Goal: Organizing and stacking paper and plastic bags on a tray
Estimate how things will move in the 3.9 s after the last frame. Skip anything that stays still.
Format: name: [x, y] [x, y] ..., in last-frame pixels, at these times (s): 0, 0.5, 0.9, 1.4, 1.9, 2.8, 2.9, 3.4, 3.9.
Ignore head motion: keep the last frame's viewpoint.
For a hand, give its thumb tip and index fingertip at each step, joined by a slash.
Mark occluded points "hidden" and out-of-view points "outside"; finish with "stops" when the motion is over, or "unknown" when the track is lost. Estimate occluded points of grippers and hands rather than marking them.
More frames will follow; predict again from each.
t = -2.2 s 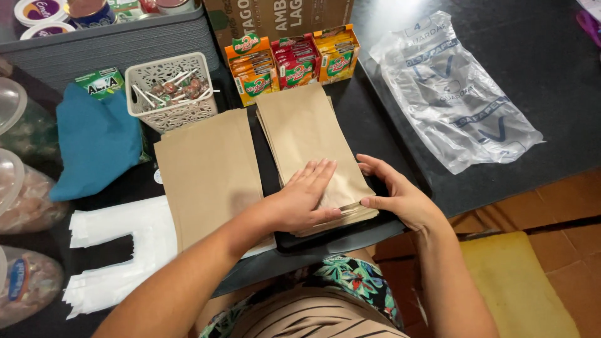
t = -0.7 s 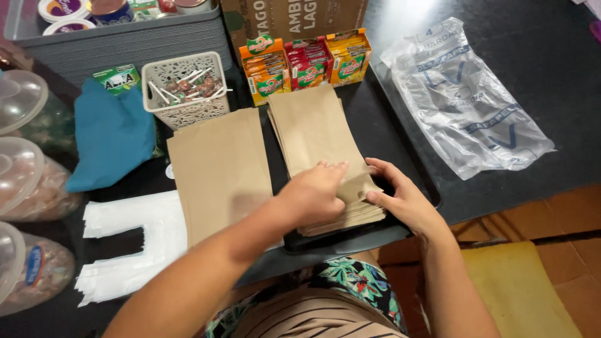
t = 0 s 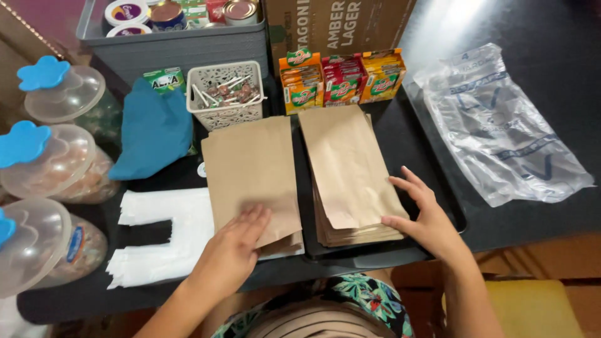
brown paper bag: [349, 167] [346, 156] [256, 185] [251, 190] [250, 183] stops
left hand: [246, 252]/[268, 211] [250, 253]/[237, 211] [204, 221]/[205, 198] [198, 144]/[205, 142] [184, 181]/[203, 173] [240, 250]/[237, 220] [242, 251]/[237, 222] [244, 256]/[238, 222] [246, 257]/[240, 224]
right hand: [384, 222]/[390, 181] [358, 214]/[342, 195] [258, 251]/[237, 222] [282, 138]/[298, 146] [291, 177]/[278, 177] [274, 246]/[270, 214] [273, 252]/[268, 211] [352, 229]/[350, 211] [358, 213]/[353, 207]

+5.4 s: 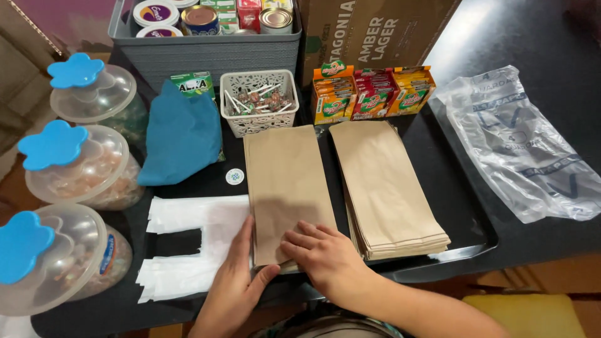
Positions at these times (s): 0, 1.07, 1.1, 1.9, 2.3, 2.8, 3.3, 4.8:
brown paper bag: [385, 183] [376, 173] [377, 174] [291, 191] [288, 190] [288, 190] [288, 190] hidden
brown paper bag: hidden hidden hidden [386, 181] [386, 181] [379, 180] [354, 159] [291, 192]
brown paper bag: hidden hidden hidden hidden hidden hidden [407, 186] [381, 172]
left hand: [277, 263]/[249, 219] [275, 267]/[271, 235] [275, 267]/[271, 235] [281, 269]/[267, 218] [276, 263]/[275, 232] [278, 261]/[280, 236] [276, 262]/[274, 234] [278, 263]/[271, 233]
right hand: [300, 266]/[282, 246] [395, 227]/[386, 219] [395, 229]/[386, 219] [301, 264]/[285, 248] [347, 244]/[312, 227] [396, 238]/[383, 225] [376, 226]/[359, 202] [406, 228]/[395, 220]

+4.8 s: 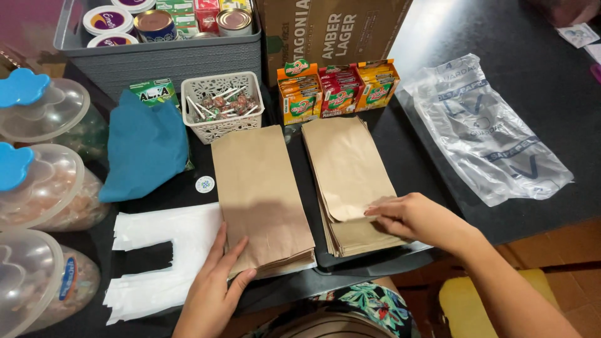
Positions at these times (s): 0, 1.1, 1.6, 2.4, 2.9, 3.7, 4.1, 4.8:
brown paper bag: [349, 169] [351, 173] [263, 187] [262, 195] stops
brown paper bag: hidden hidden [354, 182] [354, 182] [354, 182] [357, 179] [356, 178] [288, 174]
right hand: [377, 223]/[367, 216] [383, 224]/[369, 223] [295, 256]/[277, 244] [382, 245]/[367, 204] [381, 245]/[370, 214] [380, 233]/[374, 225] [385, 230]/[382, 223] [325, 234]/[297, 227]

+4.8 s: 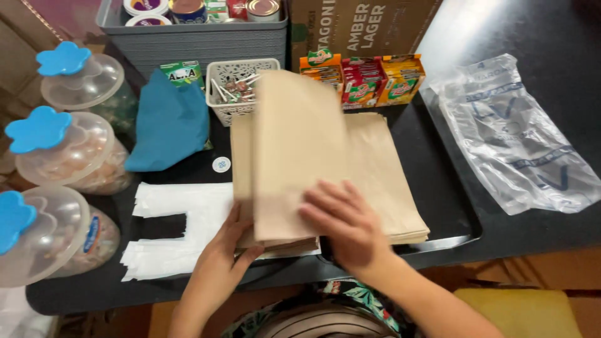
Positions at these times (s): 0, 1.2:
brown paper bag: [299, 155] [274, 179]
right hand: [329, 218]/[302, 208] [380, 233]/[369, 212]

